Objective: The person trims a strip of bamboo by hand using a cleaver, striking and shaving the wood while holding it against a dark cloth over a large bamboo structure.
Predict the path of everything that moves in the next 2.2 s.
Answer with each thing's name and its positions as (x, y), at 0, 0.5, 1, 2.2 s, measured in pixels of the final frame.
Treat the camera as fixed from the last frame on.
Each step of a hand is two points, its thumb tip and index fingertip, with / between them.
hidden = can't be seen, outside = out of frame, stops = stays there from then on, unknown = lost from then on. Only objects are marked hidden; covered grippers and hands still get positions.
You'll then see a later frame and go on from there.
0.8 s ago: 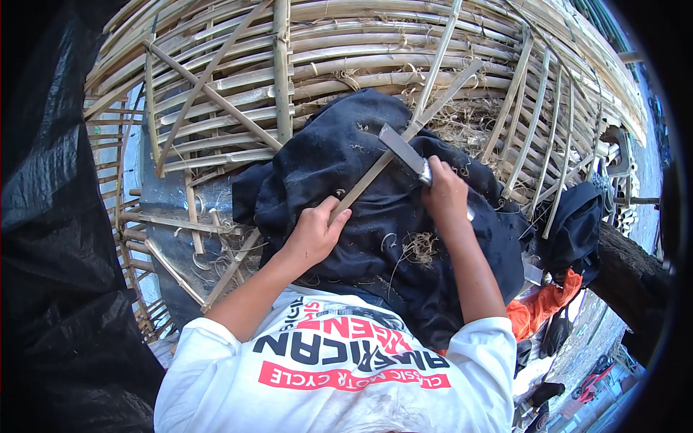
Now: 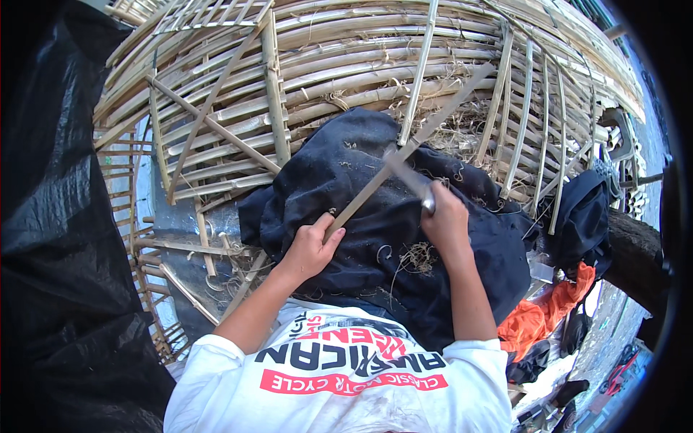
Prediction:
thin bamboo strip: (412, 146) (405, 117) (370, 124) (372, 224)
cleaver with metal handle: (418, 186) (451, 233) (446, 259) (500, 218)
left hand: (342, 230)/(333, 229) (326, 220)/(323, 242) (367, 238)/(377, 257) (283, 219)/(275, 203)
right hand: (430, 206)/(433, 192) (432, 252)/(437, 243) (428, 281)/(432, 269) (473, 239)/(483, 229)

